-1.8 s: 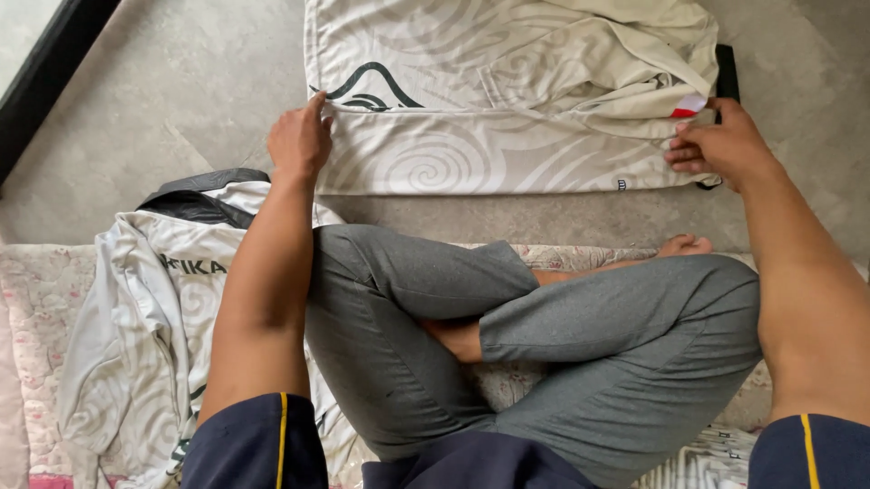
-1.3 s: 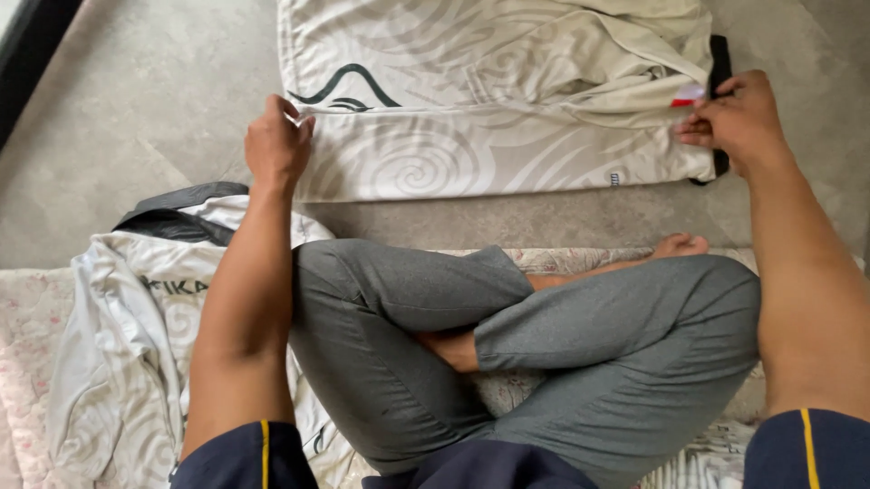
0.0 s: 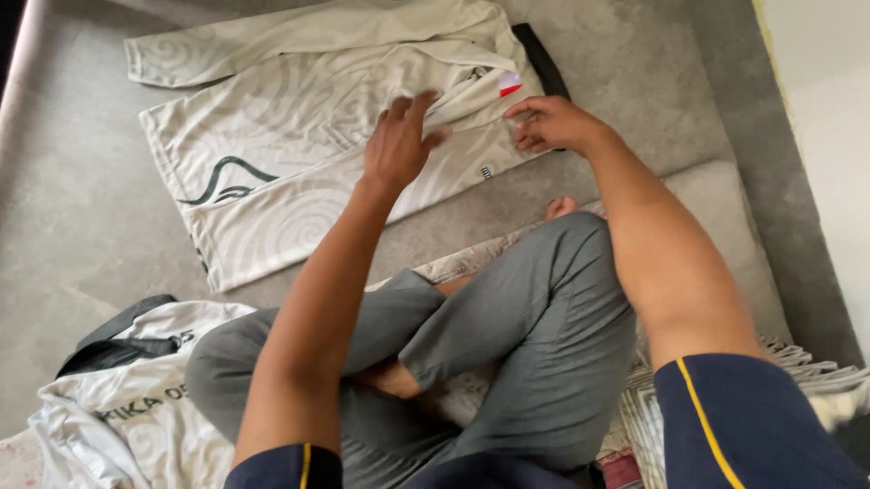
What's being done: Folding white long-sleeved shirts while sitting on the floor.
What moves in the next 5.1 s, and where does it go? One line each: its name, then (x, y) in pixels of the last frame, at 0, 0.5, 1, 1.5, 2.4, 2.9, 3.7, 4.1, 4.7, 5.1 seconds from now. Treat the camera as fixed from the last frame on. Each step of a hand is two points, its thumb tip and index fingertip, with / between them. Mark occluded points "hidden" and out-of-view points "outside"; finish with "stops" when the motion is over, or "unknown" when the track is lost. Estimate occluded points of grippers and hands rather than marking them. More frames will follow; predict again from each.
white long-sleeved shirt with dark collar: (347, 136) (354, 133) (364, 131) (340, 141) (317, 157) (325, 152) (322, 154) (323, 155) (329, 155) (333, 153)
left hand: (445, 133)/(430, 94) (461, 79)/(471, 72) (410, 62)/(411, 46) (288, 265)/(282, 241) (321, 248)/(318, 242) (298, 237)/(305, 209) (232, 261)/(223, 249) (222, 266)/(208, 255) (204, 253)/(191, 249) (199, 263)/(187, 263)
right hand: (526, 130)/(507, 118) (510, 140)/(500, 111) (513, 135)/(511, 108) (513, 140)/(502, 115) (410, 184)/(402, 158) (426, 179)/(412, 178) (410, 169)/(396, 158) (412, 164)/(400, 138) (507, 152)/(505, 135) (516, 159)/(516, 155)

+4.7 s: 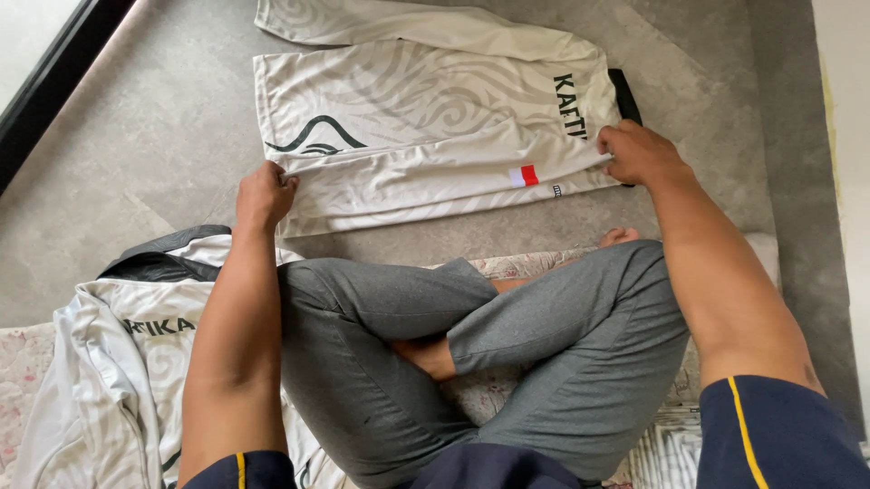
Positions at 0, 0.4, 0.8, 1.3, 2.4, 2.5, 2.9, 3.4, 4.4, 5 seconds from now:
left hand: (293, 182)/(280, 175) (283, 190)/(271, 188) (287, 197)/(272, 190) (293, 211)/(277, 189) (294, 203)/(285, 189) (295, 200)/(286, 188) (298, 194)/(290, 189) (299, 193)/(295, 192) (310, 217)/(300, 217) (302, 223)/(282, 238)
right hand: (606, 168)/(608, 153) (611, 177)/(611, 173) (608, 178)/(609, 176) (629, 164)/(624, 167) (530, 154)/(527, 141) (549, 138)/(542, 124) (581, 149)/(581, 132) (592, 138)/(587, 137) (606, 152)/(603, 151) (646, 164)/(642, 160)

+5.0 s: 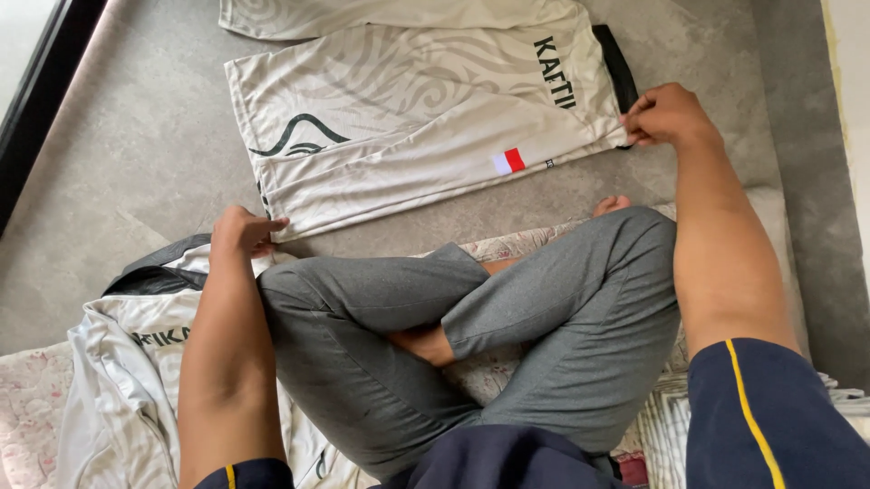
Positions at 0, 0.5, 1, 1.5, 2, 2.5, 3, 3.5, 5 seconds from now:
white long-sleeved shirt with dark collar: (428, 113) (429, 116) (438, 122) (435, 113) (435, 121) (441, 116) (449, 162) (426, 166) (440, 166)
left hand: (286, 225)/(267, 243) (277, 240)/(268, 246) (287, 243)/(278, 249) (255, 147)/(238, 144) (210, 74)/(187, 48) (182, 67)/(177, 59) (223, 178)/(227, 167) (302, 193)/(288, 170) (312, 183)/(299, 163)
right hand: (633, 129)/(628, 125) (622, 143)/(630, 137) (635, 164)/(649, 161) (614, 93)/(615, 64) (597, 0)/outside outside (638, 79)/(622, 71) (497, 67)/(519, 38) (460, 94)/(443, 85)

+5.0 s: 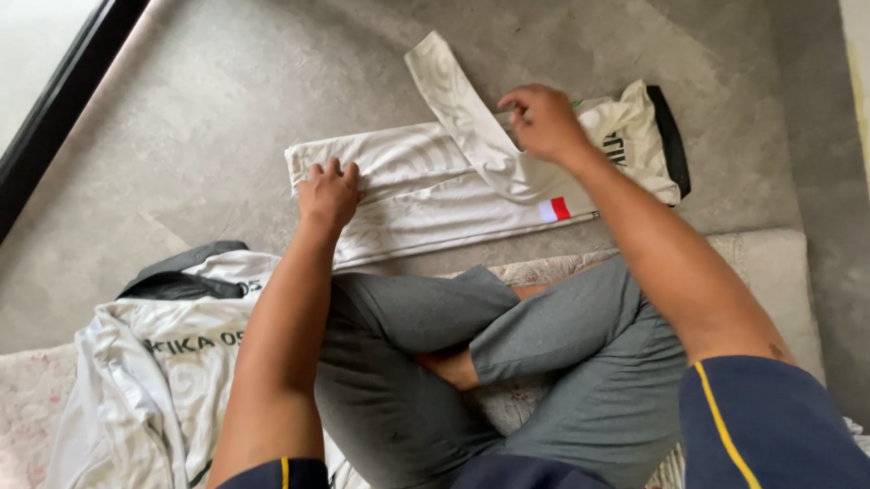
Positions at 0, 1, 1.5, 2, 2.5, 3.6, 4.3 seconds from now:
left hand: (360, 193)/(348, 174) (359, 198)/(345, 182) (358, 203)/(345, 187) (350, 203)/(345, 186) (333, 180)/(332, 177) (312, 177)/(301, 159) (299, 169)/(293, 168)
right hand: (520, 117)/(504, 107) (544, 219)/(515, 221) (479, 221)/(473, 205) (627, 107)/(633, 83) (639, 126)/(647, 130) (649, 98)/(650, 86) (662, 104)/(652, 97)

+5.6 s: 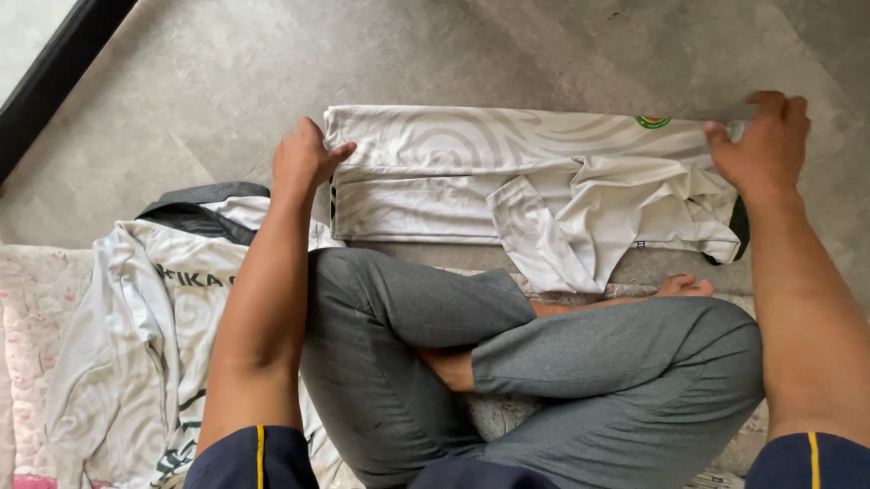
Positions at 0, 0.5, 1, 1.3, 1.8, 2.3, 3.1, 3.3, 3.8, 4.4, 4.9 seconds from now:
left hand: (351, 148)/(313, 146) (320, 160)/(304, 142) (342, 173)/(324, 159) (358, 160)/(351, 136) (387, 174)/(359, 118) (383, 178)/(359, 116) (390, 198)/(389, 178) (387, 195)/(387, 182) (404, 171)/(395, 124) (406, 189)/(378, 122) (404, 195)/(375, 122)
right hand: (717, 128)/(756, 100) (566, 178)/(566, 159) (579, 183)/(585, 173) (632, 152)/(655, 113) (683, 151)/(721, 121) (691, 165)/(727, 124) (661, 194)/(653, 186) (651, 190)/(649, 189) (630, 168)/(649, 119) (625, 181)/(647, 131) (673, 168)/(722, 132)

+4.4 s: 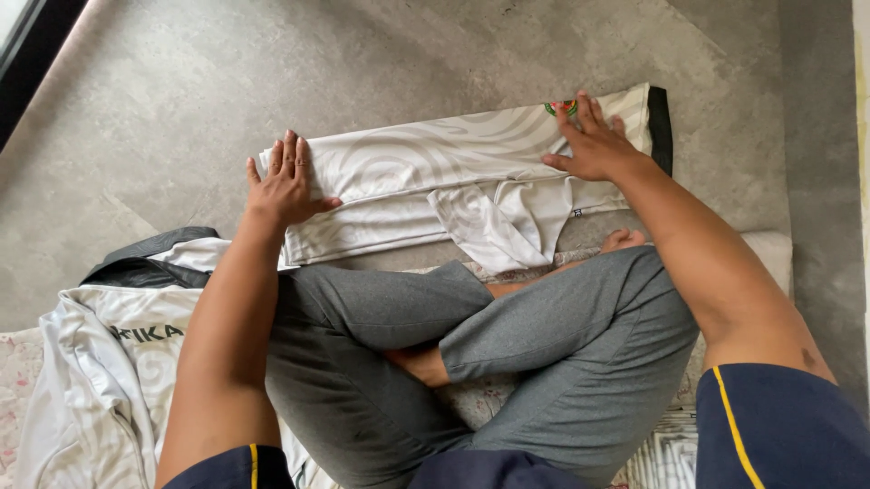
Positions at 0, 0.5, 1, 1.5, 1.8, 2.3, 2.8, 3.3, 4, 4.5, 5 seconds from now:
left hand: (341, 202)/(300, 139) (340, 207)/(298, 140) (403, 192)/(394, 118) (566, 166)/(550, 112) (486, 166)/(460, 117) (339, 189)/(289, 145) (371, 200)/(347, 141) (480, 230)/(505, 187) (359, 181)/(359, 163) (325, 170)/(316, 158) (297, 161)/(277, 148)
right hand: (549, 157)/(560, 106) (590, 137)/(628, 96) (577, 140)/(623, 91) (575, 143)/(622, 91) (574, 145)/(619, 91) (573, 143)/(620, 91) (590, 120)/(609, 87) (589, 138)/(592, 118) (592, 129)/(594, 120) (607, 127)/(610, 126) (615, 113)/(612, 104)

